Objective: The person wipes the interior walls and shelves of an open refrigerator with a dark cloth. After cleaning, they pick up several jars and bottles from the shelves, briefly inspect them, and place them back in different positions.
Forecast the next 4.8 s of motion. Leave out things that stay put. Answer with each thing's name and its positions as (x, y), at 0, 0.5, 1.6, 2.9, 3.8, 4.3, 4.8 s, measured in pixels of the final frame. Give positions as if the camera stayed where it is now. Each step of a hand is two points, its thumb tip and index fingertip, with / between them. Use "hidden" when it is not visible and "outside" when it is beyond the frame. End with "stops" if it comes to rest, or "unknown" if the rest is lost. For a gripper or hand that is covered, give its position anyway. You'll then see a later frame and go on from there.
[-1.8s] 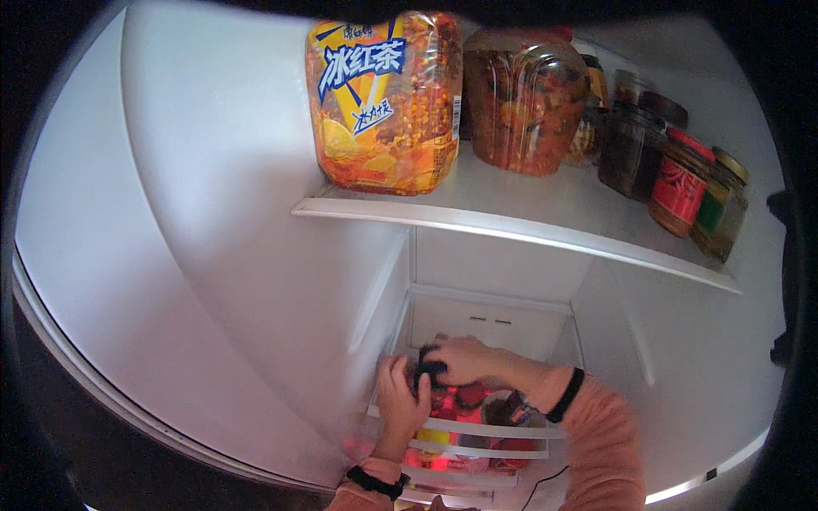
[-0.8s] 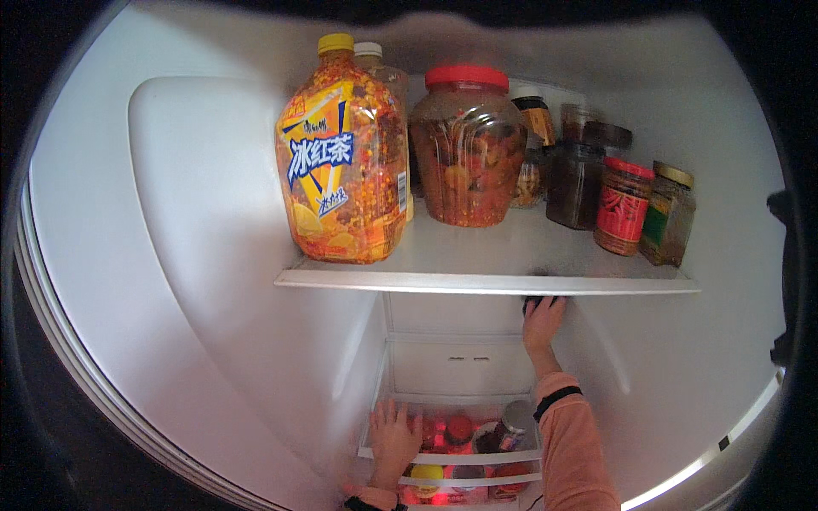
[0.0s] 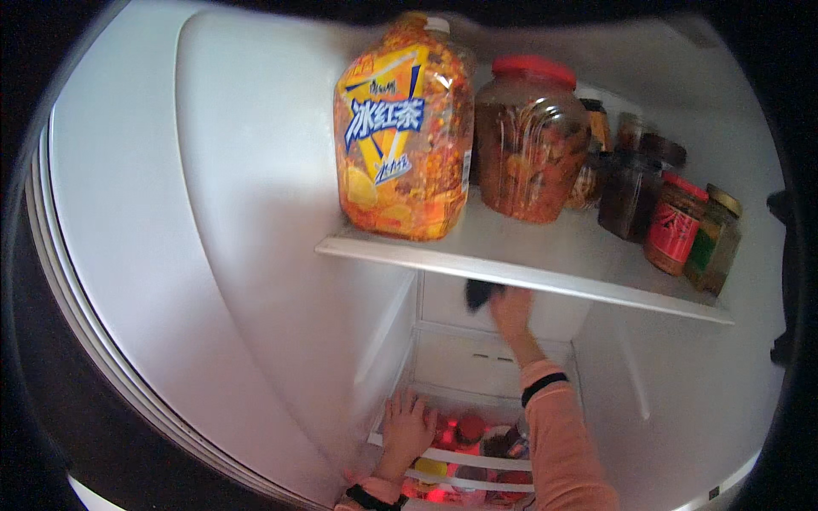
dark cleaning cloth: (482, 294) (428, 265) (449, 299) (540, 329) (498, 299) (518, 299) (478, 296)
right hand: (492, 297)/(500, 279) (440, 263)/(447, 253) (436, 300)/(439, 290) (541, 321)/(544, 332) (491, 305)/(501, 281) (519, 296)/(529, 275) (484, 293)/(498, 281)

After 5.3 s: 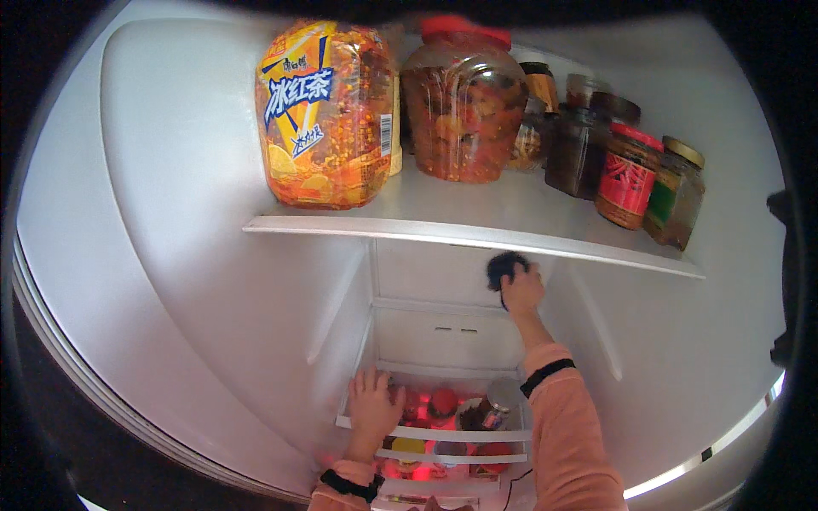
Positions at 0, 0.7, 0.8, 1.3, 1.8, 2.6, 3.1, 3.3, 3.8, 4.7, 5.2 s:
dark cleaning cloth: (506, 272) (403, 294) (403, 295) (462, 304) (553, 326) (523, 370) (525, 351) (484, 318) (380, 335) (553, 429) (540, 406)
left hand: (401, 391)/(385, 373) (404, 392)/(387, 375) (404, 393)/(387, 375) (403, 389)/(387, 374) (401, 390)/(387, 374) (401, 387)/(386, 369) (394, 389)/(378, 373) (381, 387)/(368, 371) (368, 391)/(355, 375) (363, 381)/(353, 369) (410, 422)/(395, 403)
right hand: (506, 276)/(519, 263) (390, 298)/(385, 287) (389, 307)/(386, 300) (455, 313)/(456, 306) (525, 334)/(530, 329) (543, 347)/(545, 339) (519, 349)/(533, 336) (477, 322)/(486, 319) (377, 347)/(375, 327) (543, 438)/(556, 430) (550, 398)/(569, 378)

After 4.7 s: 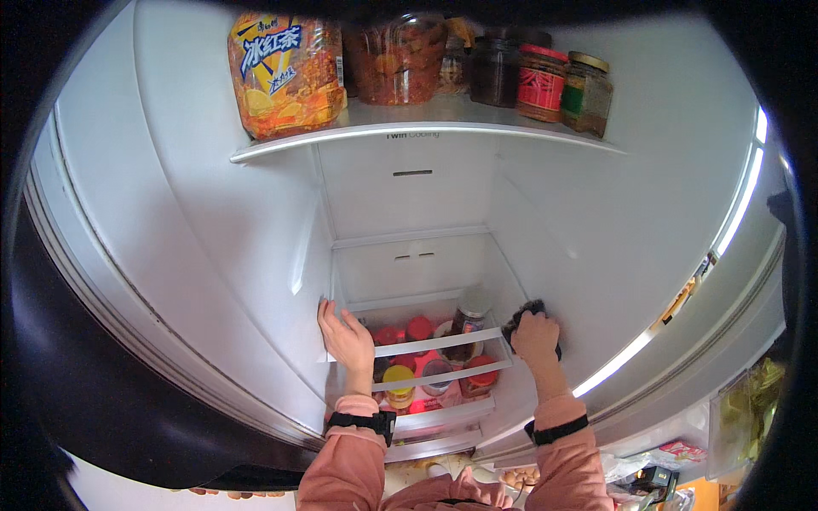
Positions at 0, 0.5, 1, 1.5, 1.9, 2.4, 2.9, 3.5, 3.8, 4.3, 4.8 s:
dark cleaning cloth: (527, 324) (508, 302) (417, 256) (354, 289) (354, 339) (479, 346) (496, 427) outside outside hidden hidden
left hand: (344, 312)/(333, 303) (396, 340)/(377, 325) (405, 355)/(349, 335) (404, 356)/(349, 338) (394, 352)/(336, 342) (374, 367)/(338, 335) (427, 399)/(411, 370) (420, 490)/(419, 473) (459, 506)/(456, 486) (478, 490)/(468, 479) (500, 458)/(493, 447)
right hand: (520, 334)/(529, 326) (515, 292)/(528, 273) (409, 248)/(418, 243) (339, 290)/(338, 271) (358, 353)/(345, 341) (475, 350)/(474, 327) (497, 424)/(510, 406) outside outside outside/(626, 502) (633, 411)/(653, 372)

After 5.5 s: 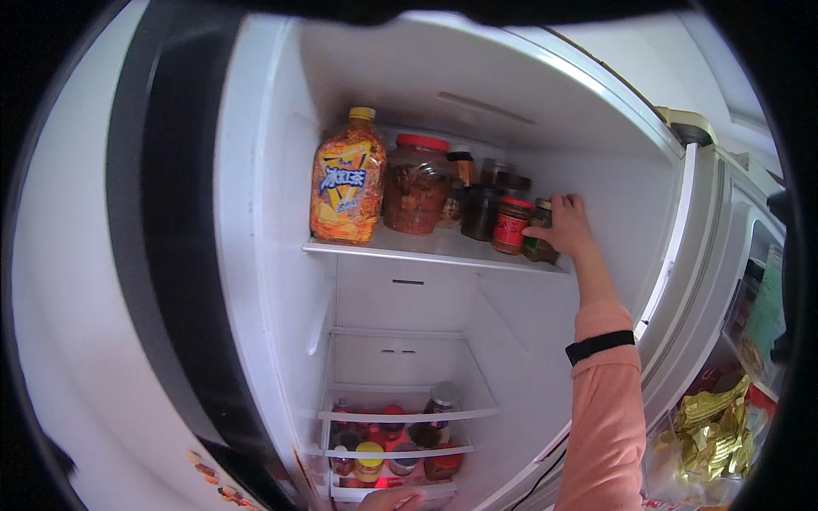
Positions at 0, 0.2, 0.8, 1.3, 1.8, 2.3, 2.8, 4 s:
glass jar with green label and gold lid: (542, 233) (540, 233) (523, 304) (447, 398) (449, 371) (459, 332) (458, 335) (470, 328)
small sauce jar with red label and red lid: (513, 226) (513, 226) (513, 226) (513, 226) (513, 226) (513, 226) (513, 226) (549, 322)
left hand: (420, 503)/(421, 494) (465, 480)/(466, 470) (482, 333)/(499, 319) (420, 395)/(453, 403) (416, 374)/(447, 379) (402, 407)/(409, 405) (406, 408)/(414, 405) (447, 416)/(451, 408)
right hand: (526, 231)/(556, 195) (530, 225)/(556, 200) (529, 299)/(550, 260) (447, 374)/(442, 360) (449, 364)/(453, 340) (447, 333)/(453, 312) (452, 334)/(456, 313) (537, 325)/(568, 281)

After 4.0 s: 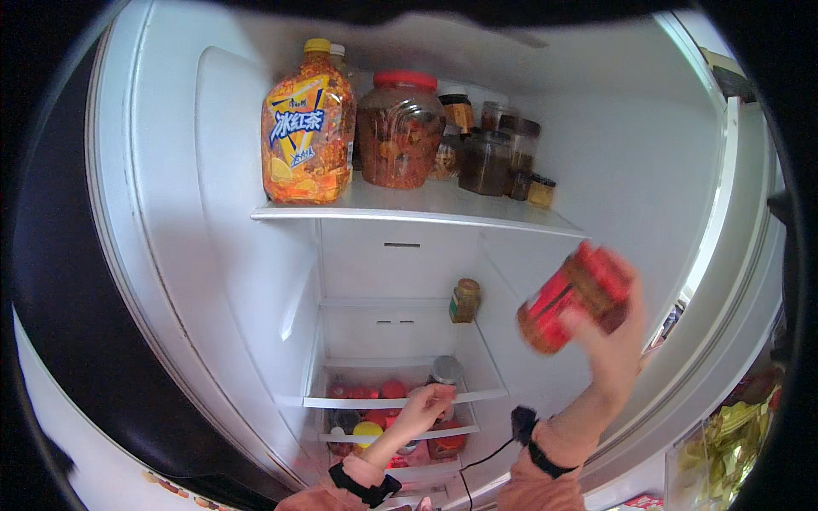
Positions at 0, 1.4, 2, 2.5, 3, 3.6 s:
small sauce jar with red label and red lid: (573, 300) (444, 303) stops
dark glass jar with black lid: (486, 162) (486, 162) (488, 167) (540, 174) (497, 340) (429, 325)
left hand: (448, 399)/(452, 389) (435, 421)/(431, 392) (437, 409)/(429, 392) (524, 285)/(493, 216) (506, 379)/(474, 311) (440, 350)/(415, 310)
right hand: (559, 306)/(596, 248) (483, 293)/(484, 257) (471, 140)/(499, 139) (553, 133)/(558, 125) (497, 335)/(509, 293) (430, 325)/(439, 302)

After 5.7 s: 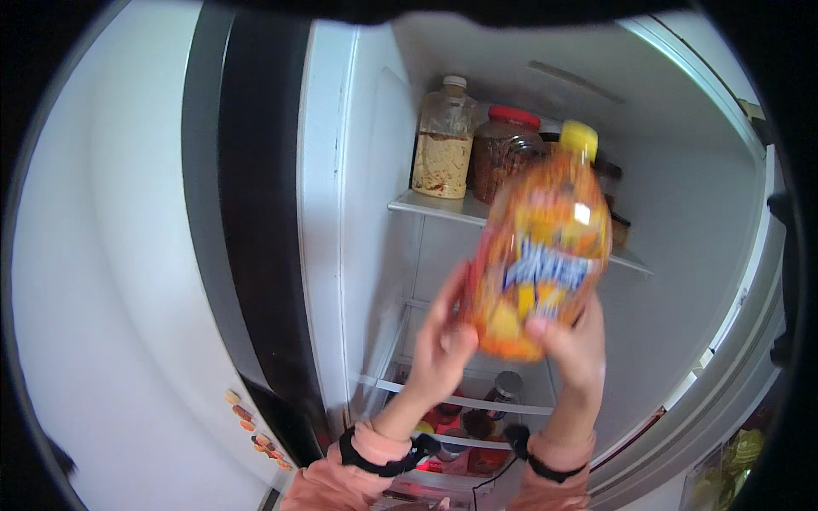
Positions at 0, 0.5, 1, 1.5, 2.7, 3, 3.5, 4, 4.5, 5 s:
large iced tea bottle with yellow cap: (537, 252) (454, 319) (433, 295) (417, 297) (429, 280) stops
large pickle jar with red lid: (505, 152) (505, 152) (505, 152) (505, 152) (508, 163) (522, 165) (586, 164) (531, 359) (442, 334) (420, 332)
left hand: (476, 332)/(454, 267) (426, 329)/(423, 323) (415, 312)/(417, 319) (412, 324)/(413, 330) (516, 215)/(492, 172) (530, 220)/(482, 158) (577, 236)/(522, 129) (529, 416)/(477, 365) (450, 376)/(405, 336) (432, 369)/(392, 340)
right hand: (523, 322)/(544, 258) (446, 341)/(459, 328) (412, 314)/(448, 311) (407, 328)/(427, 312) (492, 119)/(536, 118) (515, 115)/(539, 122) (609, 106)/(627, 109) (547, 354)/(576, 305) (437, 320)/(468, 299) (412, 321)/(442, 299)

